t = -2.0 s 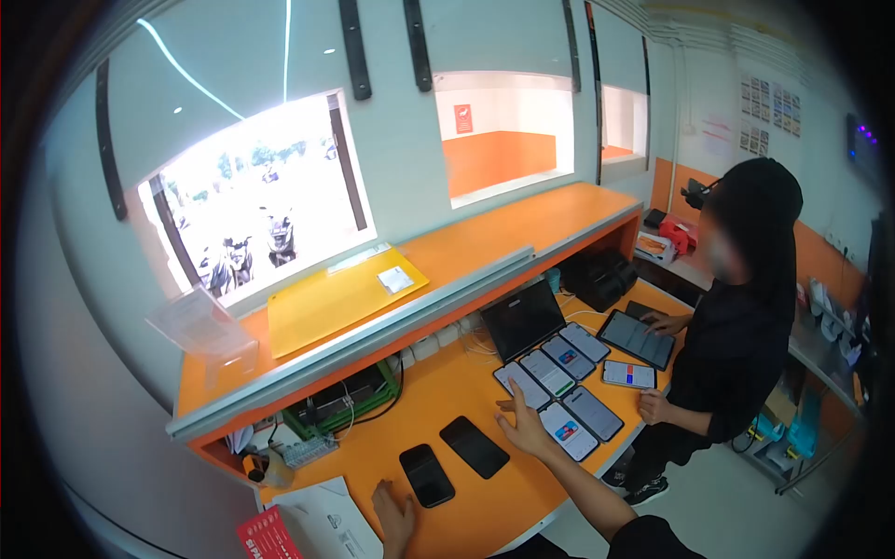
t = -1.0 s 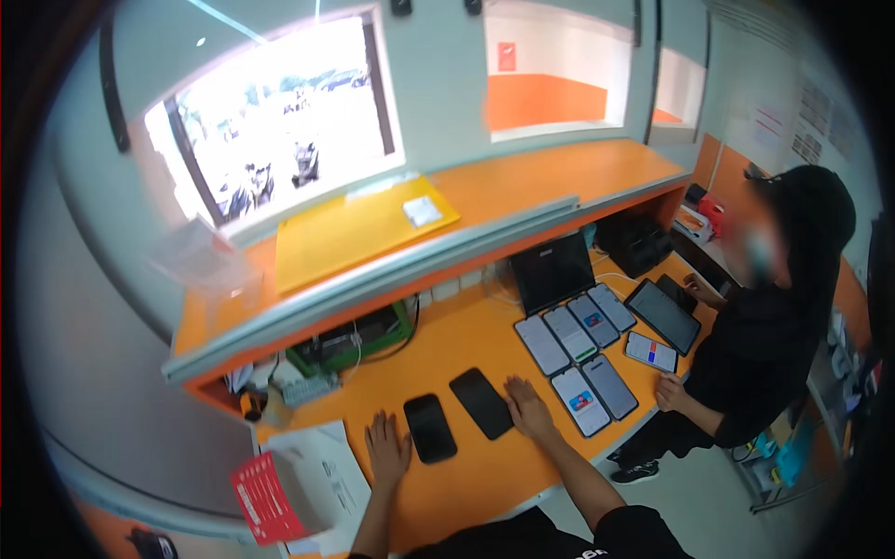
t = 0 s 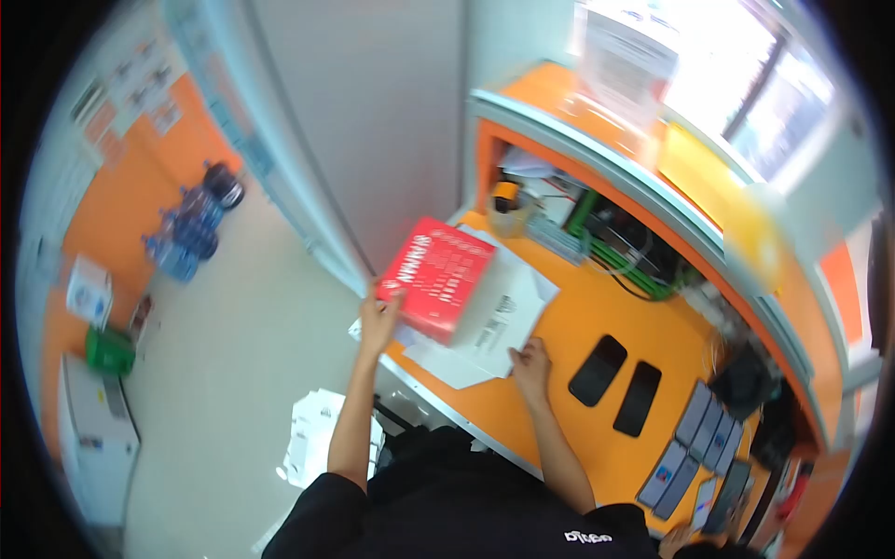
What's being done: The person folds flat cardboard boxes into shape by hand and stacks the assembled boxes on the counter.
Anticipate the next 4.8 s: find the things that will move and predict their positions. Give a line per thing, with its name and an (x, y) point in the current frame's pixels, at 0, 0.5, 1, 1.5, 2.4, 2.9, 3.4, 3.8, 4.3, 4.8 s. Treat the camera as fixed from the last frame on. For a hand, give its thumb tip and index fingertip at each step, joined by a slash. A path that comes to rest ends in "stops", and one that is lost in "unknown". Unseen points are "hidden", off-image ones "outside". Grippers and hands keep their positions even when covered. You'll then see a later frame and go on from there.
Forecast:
red and white cardboard food box: (322, 437) (322, 437) (330, 454) (319, 450) (337, 443) (346, 448) (358, 454) (331, 463) (426, 523) (669, 557)
left hand: (401, 286)/(382, 272) (367, 341)/(339, 328) (369, 466)/(363, 461) (339, 451)/(339, 455) (361, 465)/(360, 469) unknown
right hand: (509, 344)/(518, 339) (537, 350)/(547, 342) (555, 427)/(560, 408) (615, 431)/(625, 415) (489, 486)/(484, 482) unknown

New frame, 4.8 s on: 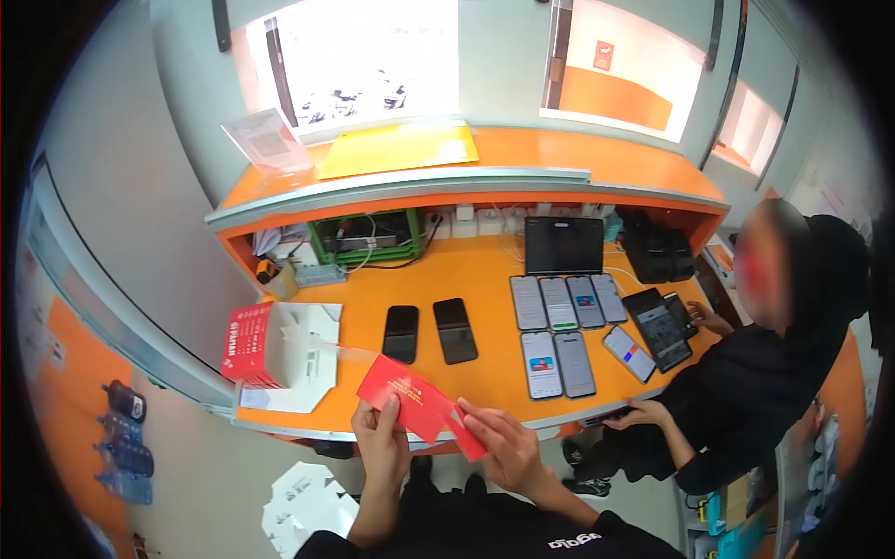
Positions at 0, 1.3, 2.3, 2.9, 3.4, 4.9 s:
red and white cardboard food box: (407, 395) (481, 403) (479, 464) (495, 449) (482, 459) (558, 392)
left hand: (387, 391)/(390, 376) (484, 427)/(489, 410) (449, 470)/(474, 467) (477, 459)/(474, 463) (473, 464)/(471, 464) (515, 408)/(470, 349)
right hand: (470, 438)/(460, 411) (532, 450)/(546, 415) (493, 425)/(494, 412) (508, 435)/(509, 422) (493, 449)/(486, 433) (614, 364)/(572, 350)

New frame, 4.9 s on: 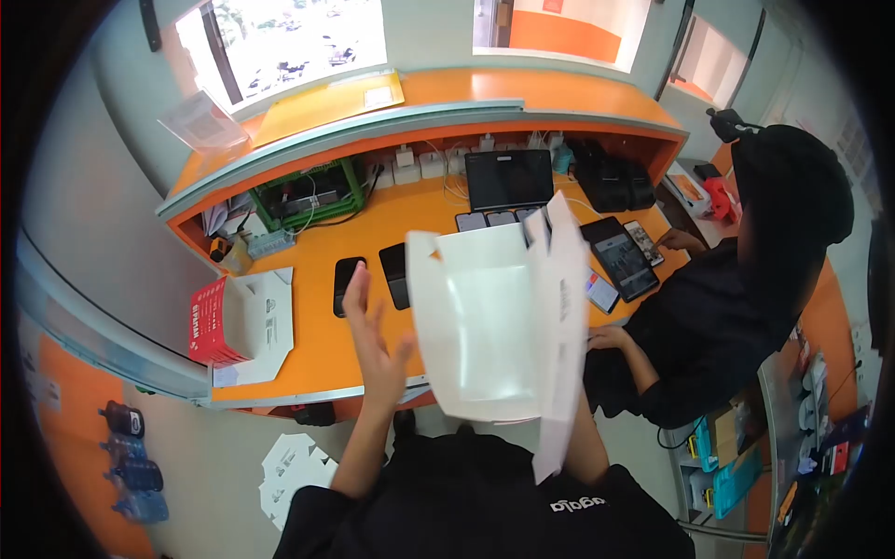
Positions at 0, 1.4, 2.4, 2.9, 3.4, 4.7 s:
red and white cardboard food box: (501, 324) (429, 263) (350, 267) (330, 254) (342, 262) (382, 235)
left hand: (431, 339)/(377, 280) (403, 280)/(412, 258) (356, 295)/(358, 283) (329, 279)/(335, 273) (327, 305)/(338, 299) (277, 282)/(243, 232)
right hand: (558, 289)/(512, 278) (432, 350)/(439, 308) (375, 332)/(376, 293) (337, 292)/(353, 292) (344, 298)/(328, 267) (391, 255)/(397, 235)

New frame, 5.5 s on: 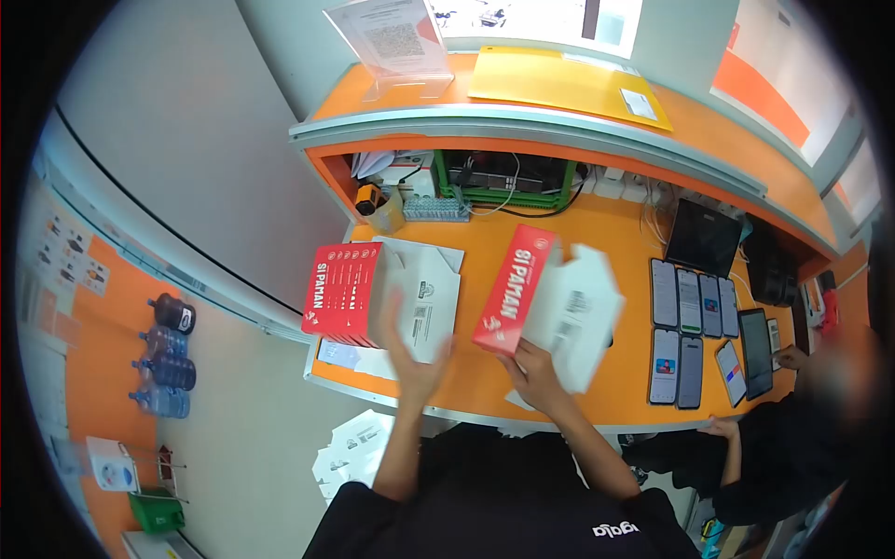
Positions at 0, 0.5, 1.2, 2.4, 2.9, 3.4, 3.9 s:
red and white cardboard food box: (543, 303) (414, 300) (392, 295) (400, 292) (398, 297) (398, 296) (390, 296)
left hand: (451, 331)/(399, 288) (375, 337)/(346, 306) (374, 339)/(346, 310) (370, 343)/(347, 311) (354, 341)/(341, 310) (359, 338)/(348, 307) (368, 340)/(344, 307)
right hand: (501, 359)/(493, 345) (412, 350)/(405, 343) (394, 339)/(394, 332) (393, 343)/(391, 334) (397, 349)/(392, 340) (394, 350)/(390, 345) (387, 344)/(384, 341)

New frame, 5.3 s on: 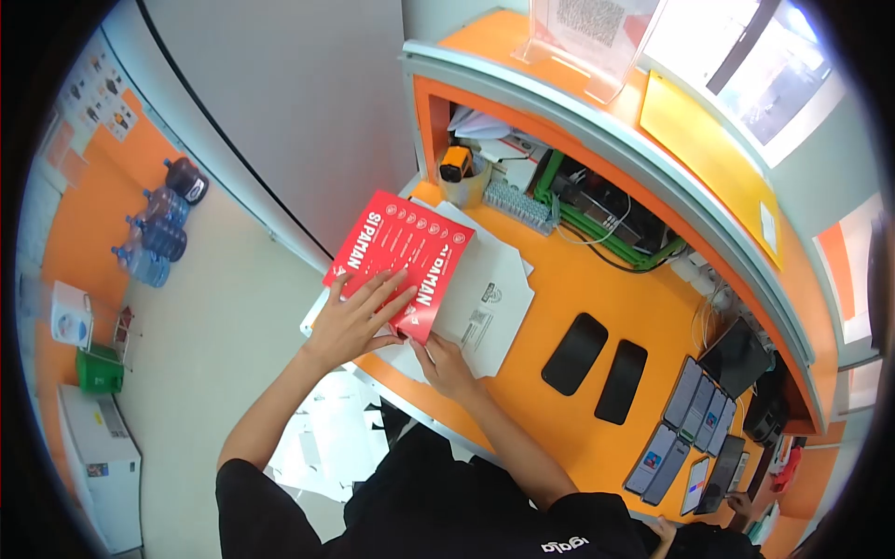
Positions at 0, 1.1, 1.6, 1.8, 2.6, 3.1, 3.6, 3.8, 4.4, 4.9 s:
red and white cardboard food box: (329, 433) (329, 433) (322, 438) (328, 434) (347, 485) outside outside outside (681, 442) (665, 417)
left hand: (398, 342)/(412, 287) (404, 330)/(421, 276) (353, 430)/(327, 422) (389, 451)/(347, 439) unknown
right hand: (414, 340)/(413, 326) (408, 333)/(403, 323) (480, 452)/(471, 441) (489, 507)/(482, 502) unknown

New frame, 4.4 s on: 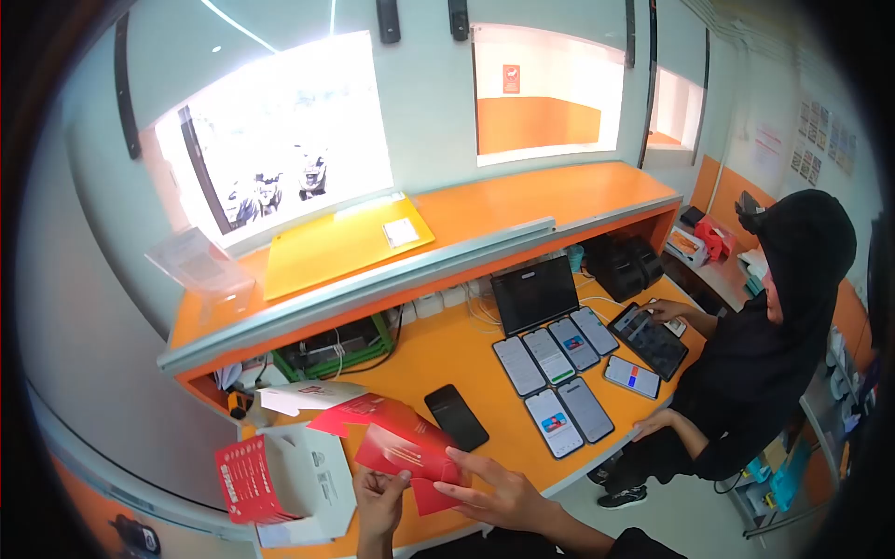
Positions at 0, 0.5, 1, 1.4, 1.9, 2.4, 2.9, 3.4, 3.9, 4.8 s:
red and white cardboard food box: (389, 437) (385, 434) (355, 440) (385, 426) (430, 439) (449, 479) (446, 486) (452, 481) (440, 489) (402, 443)
left hand: (408, 472)/(392, 443) (403, 456)/(397, 440) (419, 468)/(410, 454) (396, 466)/(395, 451) (378, 488)/(390, 480) (428, 532)/(415, 531) (437, 531)/(414, 538) (441, 533)/(431, 540) (436, 540)/(447, 535) (423, 509)/(421, 500)
right hand: (460, 498)/(441, 480) (451, 494)/(429, 467) (448, 485)/(434, 461) (432, 483)/(434, 454) (436, 448)/(427, 423) (445, 492)/(452, 485) (450, 503)/(456, 495) (447, 510)/(455, 503) (443, 528)/(441, 518) (457, 489)/(456, 450)

